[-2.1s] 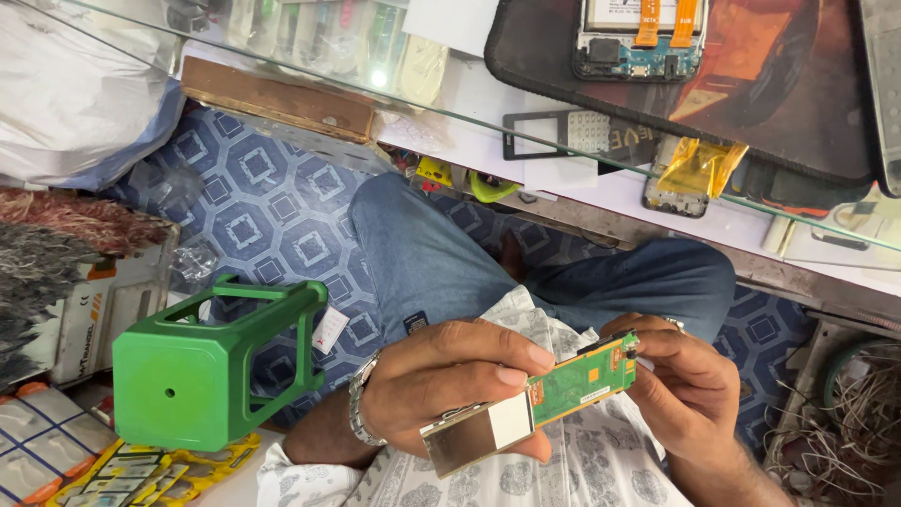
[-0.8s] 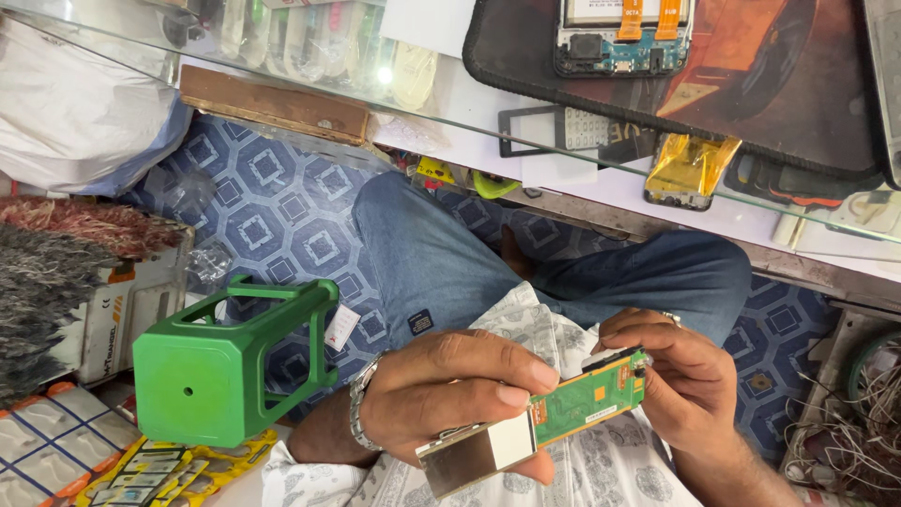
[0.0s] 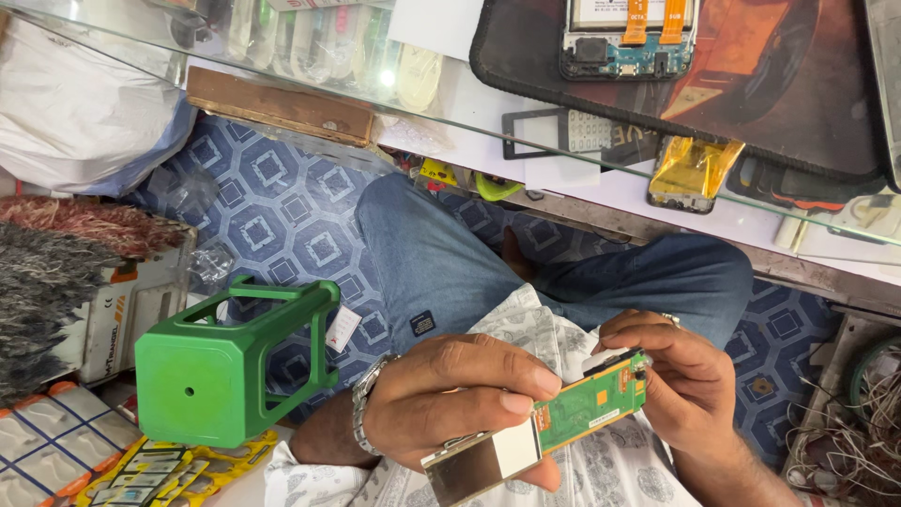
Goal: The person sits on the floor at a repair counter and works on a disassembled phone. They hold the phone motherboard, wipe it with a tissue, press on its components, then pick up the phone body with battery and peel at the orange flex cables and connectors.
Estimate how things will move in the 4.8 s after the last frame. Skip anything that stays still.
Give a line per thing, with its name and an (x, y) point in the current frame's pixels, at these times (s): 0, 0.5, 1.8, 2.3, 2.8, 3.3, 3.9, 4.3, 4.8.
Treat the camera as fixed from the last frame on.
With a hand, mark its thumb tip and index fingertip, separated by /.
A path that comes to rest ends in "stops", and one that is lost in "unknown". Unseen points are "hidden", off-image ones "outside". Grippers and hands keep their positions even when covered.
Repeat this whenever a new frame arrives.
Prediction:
white tissue: (604, 358) hidden (567, 404) (567, 418) (582, 413) (578, 422) (585, 425) (591, 432) (603, 443)
left hand: (548, 487)/(523, 404) (549, 476)/(516, 392) (542, 463)/(504, 395) (547, 472)/(512, 406) (546, 479)/(511, 412) (542, 484)/(509, 419) (548, 495)/(513, 425) (545, 497)/(512, 424) (549, 496)/(510, 418)
right hand: (628, 366)/(611, 346) (626, 367)/(614, 350) (580, 401)/(575, 398) (565, 427)/(570, 426) (581, 424)/(585, 428) (546, 450)/(558, 445) (547, 424)/(546, 441) (552, 439)/(555, 449) (602, 473)/(624, 445)

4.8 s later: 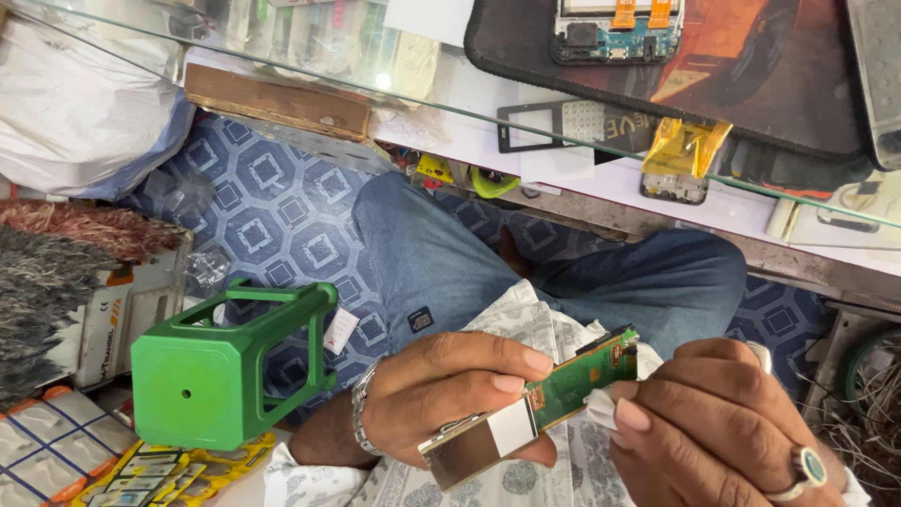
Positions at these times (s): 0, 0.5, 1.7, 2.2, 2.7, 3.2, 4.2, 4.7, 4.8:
green phone motherboard with small screen: (531, 407) (532, 404) (528, 281) (536, 286) (538, 295) (540, 304) (542, 320) stops
white tissue: (602, 410) (583, 410) hidden hidden hidden hidden hidden hidden hidden
left hand: (550, 463)/(512, 380) (547, 459)/(513, 378) (544, 329)/(510, 249) (550, 337)/(520, 255) (550, 349)/(520, 264) (552, 362)/(521, 274) (554, 376)/(522, 281) (553, 381)/(523, 289) (554, 382)/(521, 292)
right hand: (602, 442)/(624, 408) (561, 424)/(561, 425) (578, 254)/(573, 244) (574, 263)/(573, 247) (574, 268)/(577, 252) (578, 252)/(564, 254) (572, 246)/(557, 245) (566, 252)/(553, 253) (566, 252)/(554, 253)

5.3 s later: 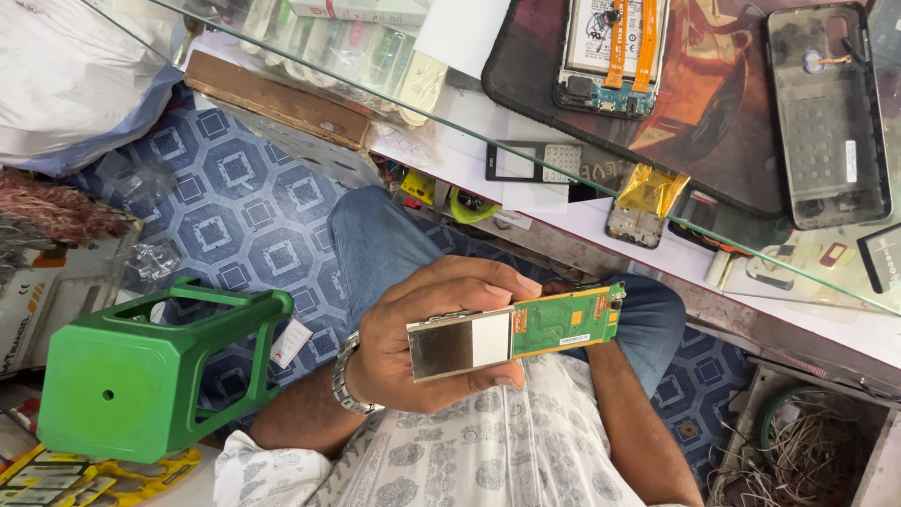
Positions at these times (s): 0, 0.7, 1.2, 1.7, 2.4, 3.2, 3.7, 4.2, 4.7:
right hand: (532, 284)/(521, 285) (533, 299)/(530, 297) (533, 300)/(532, 300) (529, 304)/(529, 303) (528, 296)/(525, 296) (533, 277)/(521, 281) (529, 291)/(521, 290) (527, 293)/(522, 292) (532, 285)/(522, 287)

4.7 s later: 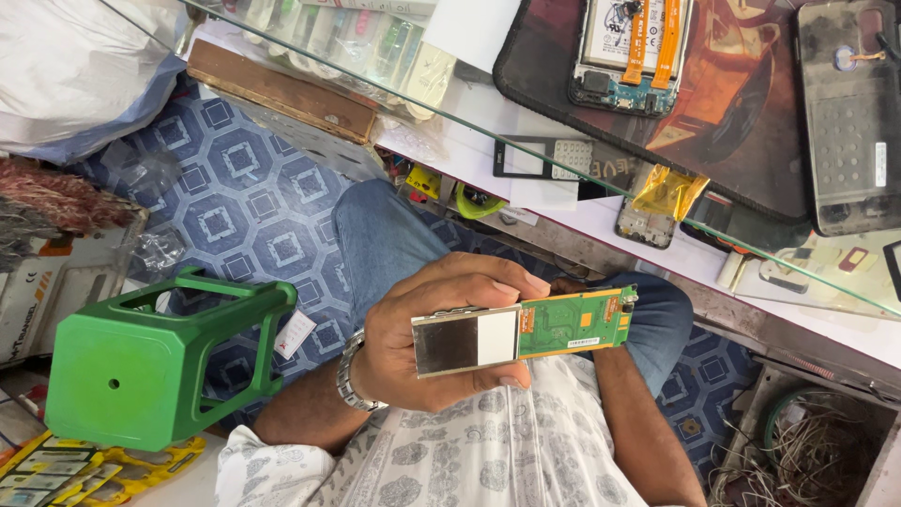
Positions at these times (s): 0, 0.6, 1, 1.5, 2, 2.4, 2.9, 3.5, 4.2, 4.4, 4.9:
green phone motherboard with small screen: (521, 331) (524, 334) (524, 334) (518, 331) (518, 333) (516, 336) (513, 340) (516, 341) (523, 345) stops
right hand: (540, 285)/(530, 287) (536, 289)/(530, 294) (535, 300)/(532, 301) (536, 292)/(531, 293) (536, 289)/(530, 291) (541, 285)/(532, 290) (534, 293)/(530, 295) (538, 293)/(529, 289) (536, 301)/(534, 295) stops

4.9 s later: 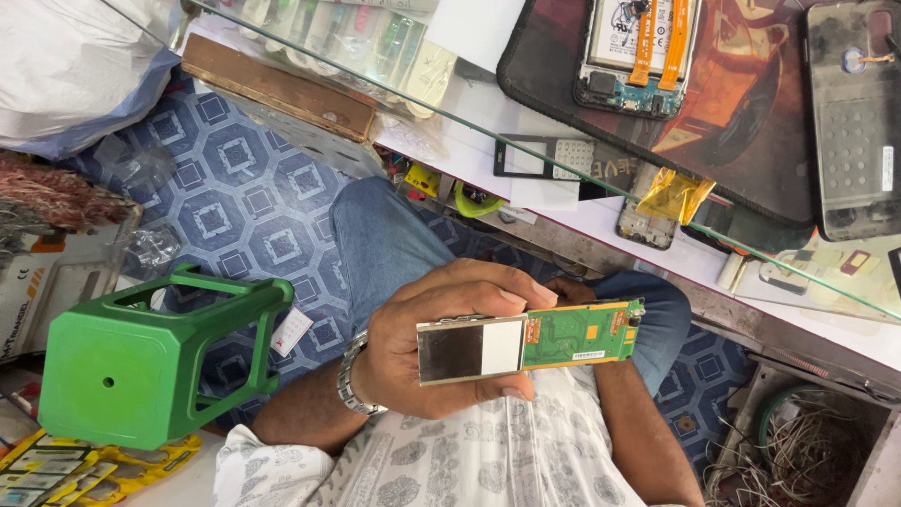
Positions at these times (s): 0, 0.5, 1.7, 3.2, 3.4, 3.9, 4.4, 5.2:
green phone motherboard with small screen: (528, 342) (529, 348) (532, 345) (534, 339) (532, 339) (530, 346) (517, 348) (448, 373)
left hand: (527, 401)/(520, 301) (525, 409)/(520, 311) (528, 404)/(522, 309) (529, 401)/(523, 302) (528, 399)/(522, 302) (524, 404)/(518, 307) (512, 402)/(501, 306) (452, 414)/(441, 337)
right hand: (533, 303)/(532, 296) (532, 300)/(536, 298) (536, 303)/(536, 294) (534, 303)/(537, 298) (534, 302)/(535, 298) (530, 303)/(530, 298) (530, 304)/(519, 293) (850, 200)/(881, 145)

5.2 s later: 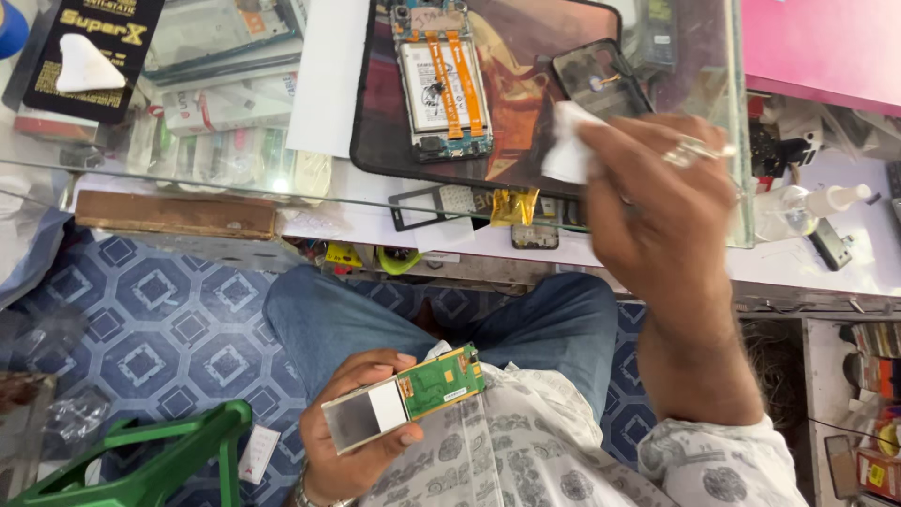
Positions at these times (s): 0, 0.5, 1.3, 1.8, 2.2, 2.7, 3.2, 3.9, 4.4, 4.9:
green phone motherboard with small screen: (404, 399) (428, 368) (499, 357) (481, 371) (469, 352) (471, 353) (462, 352) (442, 315) hidden hidden
white tissue: (569, 144) (548, 134) stops
left hand: (418, 434)/(388, 369) (440, 401)/(413, 339) (475, 430)/(468, 351) (470, 370)/(460, 332) (465, 356)/(448, 315) (454, 350)/(458, 331) (444, 343)/(451, 336) (424, 346)/(432, 335) (399, 360)/(407, 346) (404, 355)/(412, 343)
right hand: (601, 168)/(593, 133) (495, 386)/(479, 330) (557, 343)/(507, 304) (527, 362)/(474, 324) (508, 340)/(476, 317) (489, 345)/(472, 337) (481, 343)/(462, 335) (457, 315)/(455, 307) (430, 207)/(419, 185) (429, 233)/(427, 211)

